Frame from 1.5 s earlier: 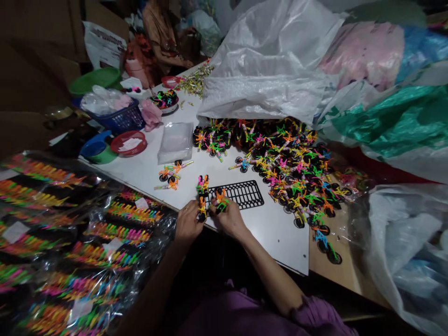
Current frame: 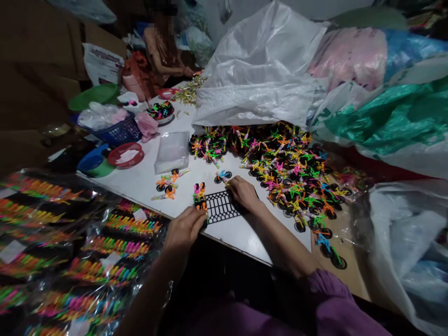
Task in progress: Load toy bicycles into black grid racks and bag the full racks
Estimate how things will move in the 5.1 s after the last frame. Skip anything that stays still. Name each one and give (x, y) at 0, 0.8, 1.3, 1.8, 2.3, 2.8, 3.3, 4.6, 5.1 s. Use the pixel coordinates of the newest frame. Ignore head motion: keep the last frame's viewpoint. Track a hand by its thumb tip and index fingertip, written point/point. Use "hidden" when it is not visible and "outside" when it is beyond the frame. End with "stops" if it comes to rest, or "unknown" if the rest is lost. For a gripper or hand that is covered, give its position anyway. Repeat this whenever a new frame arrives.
black grid rack: (225, 204) (230, 206) (229, 201) (219, 195) (202, 196) (206, 195) (206, 196) (220, 206) (225, 205)
orange and green toy bicycle: (202, 204) (204, 209) (203, 210) (199, 212) (194, 217) (198, 220) (198, 223) (194, 211) (198, 210)
blue toy bicycle: (223, 176) (198, 166) (198, 166) (198, 166) (198, 166) (198, 166) (198, 166) (198, 166) (201, 174)
left hand: (205, 215)/(207, 211) (198, 224)/(197, 220) (203, 225)/(206, 221) unknown
right hand: (231, 188)/(227, 184) (219, 199)/(222, 192) (206, 221)/(206, 207) (209, 224)/(204, 202) (210, 224)/(204, 211) (206, 222)/(200, 220) (198, 235)/(203, 230) (216, 182)/(215, 181) (203, 179)/(203, 179)

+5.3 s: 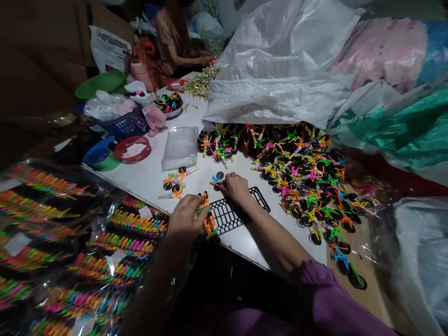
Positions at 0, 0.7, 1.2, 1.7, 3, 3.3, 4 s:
blue toy bicycle: (218, 180) (232, 174) (213, 195) stops
green and orange toy bicycle: hidden hidden (232, 157) (229, 155) (230, 225) (240, 234) (240, 234)
yellow toy bicycle: hidden hidden hidden hidden hidden (267, 161) (241, 186)
left hand: (204, 203)/(203, 199) (215, 203)/(219, 202) (220, 206)/(220, 200) (211, 207)/(215, 203) (219, 228)/(222, 223) (211, 237)/(219, 230) (213, 227)/(217, 219)
right hand: (221, 184)/(226, 181) (227, 189)/(226, 187) (219, 206)/(214, 204) (224, 164)/(226, 162) (221, 226)/(218, 223) (257, 172)/(253, 169) (241, 188)/(243, 188)

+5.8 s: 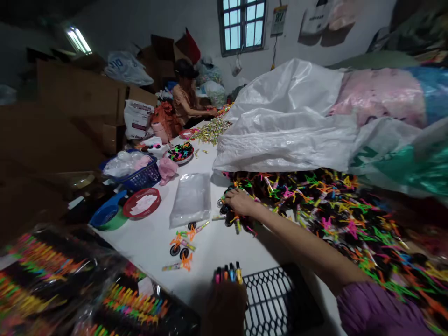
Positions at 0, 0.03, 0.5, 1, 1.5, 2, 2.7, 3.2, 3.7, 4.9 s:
green toy bicycle: (228, 201) (229, 202) (230, 250) (249, 247) (244, 240) (259, 269) (237, 305) (237, 316) (236, 328) outside
left hand: (236, 292)/(244, 289) (236, 292)/(244, 289) (242, 308)/(240, 311) (248, 308)/(249, 314) (239, 307)/(244, 296) (234, 285)/(238, 280) outside/(250, 324) (229, 288)/(229, 278) (234, 288)/(235, 276) (233, 298)/(233, 286)
right hand: (227, 203)/(224, 203) (229, 205)/(226, 206) (240, 252)/(233, 255) (259, 253)/(256, 257) (252, 241)/(247, 238) (259, 285)/(257, 280) (246, 323)/(238, 314) (239, 322)/(237, 315) (245, 327)/(240, 323) (245, 270)/(250, 267)

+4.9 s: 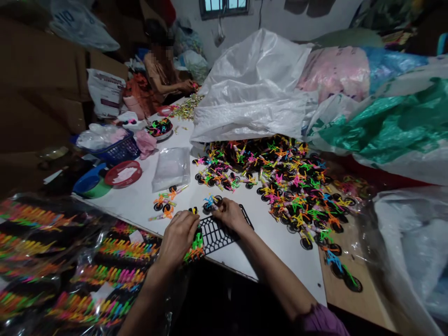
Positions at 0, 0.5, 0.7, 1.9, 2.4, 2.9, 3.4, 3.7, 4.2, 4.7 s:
blue toy bicycle: (211, 203) (212, 213) (211, 219) (204, 211) stops
green and pink toy bicycle: hidden hidden hidden (237, 178) (238, 195) (239, 186) (238, 198) (237, 203) (250, 241) (214, 253)
left hand: (200, 221)/(202, 217) (209, 205)/(204, 198) (197, 218)/(198, 211) (204, 219)/(205, 218) (205, 220)/(206, 219) (207, 220)/(206, 218) (207, 219)/(206, 217) (211, 209)/(202, 196) (207, 227)/(198, 207) (209, 256)/(211, 243)
right hand: (214, 211)/(218, 210) (213, 221)/(217, 217) (209, 222)/(211, 219) (231, 185)/(229, 183) (225, 206)/(223, 203) (231, 197)/(230, 196) (238, 201)/(242, 202) (233, 208)/(235, 209) (225, 236)/(227, 232) (216, 251)/(211, 247)

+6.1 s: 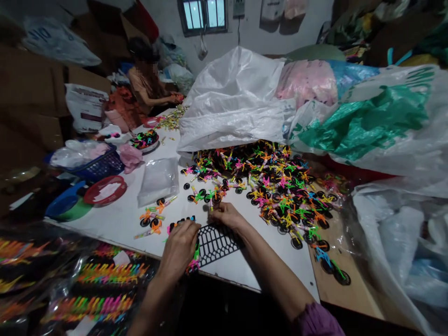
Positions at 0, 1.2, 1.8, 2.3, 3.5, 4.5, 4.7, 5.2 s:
green and yellow toy bicycle: (211, 207) (199, 223) stops
orange and pink toy bicycle: (221, 190) (221, 190) (203, 215) (207, 255) (199, 257) (201, 270) (204, 269) (203, 274)
orange and pink toy bicycle: hidden (204, 195) (204, 195) (204, 195) (208, 201) (221, 205) stops
left hand: (197, 231)/(202, 229) (199, 232)/(200, 229) (201, 244)/(204, 238) (193, 228)/(195, 222) (190, 263)/(201, 249) (191, 275)/(191, 258) (206, 278)/(205, 265) (204, 293)/(209, 280)
right hand: (208, 212)/(211, 213) (205, 222)/(203, 219) (212, 215)/(216, 212) (206, 254)/(207, 254) (212, 197)/(210, 195) (206, 263)/(205, 258) (207, 270)/(206, 263) (207, 276)/(209, 268)

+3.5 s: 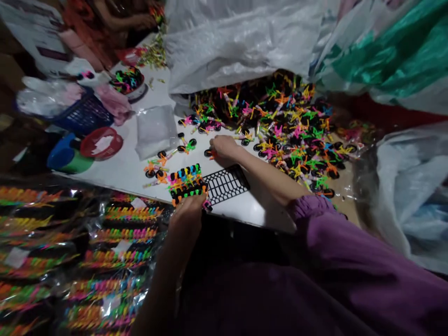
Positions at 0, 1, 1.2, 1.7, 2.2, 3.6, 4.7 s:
orange and pink toy bicycle: (206, 201) (209, 210) (212, 210) (212, 213) (210, 204) stops
orange and pink toy bicycle: (212, 152) (226, 156) (226, 156) (226, 156) (226, 156) (213, 173) (222, 165)
left hand: (199, 205)/(208, 194) (200, 215)/(198, 201) (215, 217)/(213, 207) (214, 228)/(217, 219) (217, 224)/(215, 208) (217, 180)/(216, 173) (210, 175)/(210, 166)
right hand: (216, 147)/(214, 146) (213, 206)/(212, 202) (214, 211)/(214, 206) (215, 215)/(216, 209) (234, 181)/(227, 175) (221, 185)/(214, 179) (219, 176)/(220, 174)

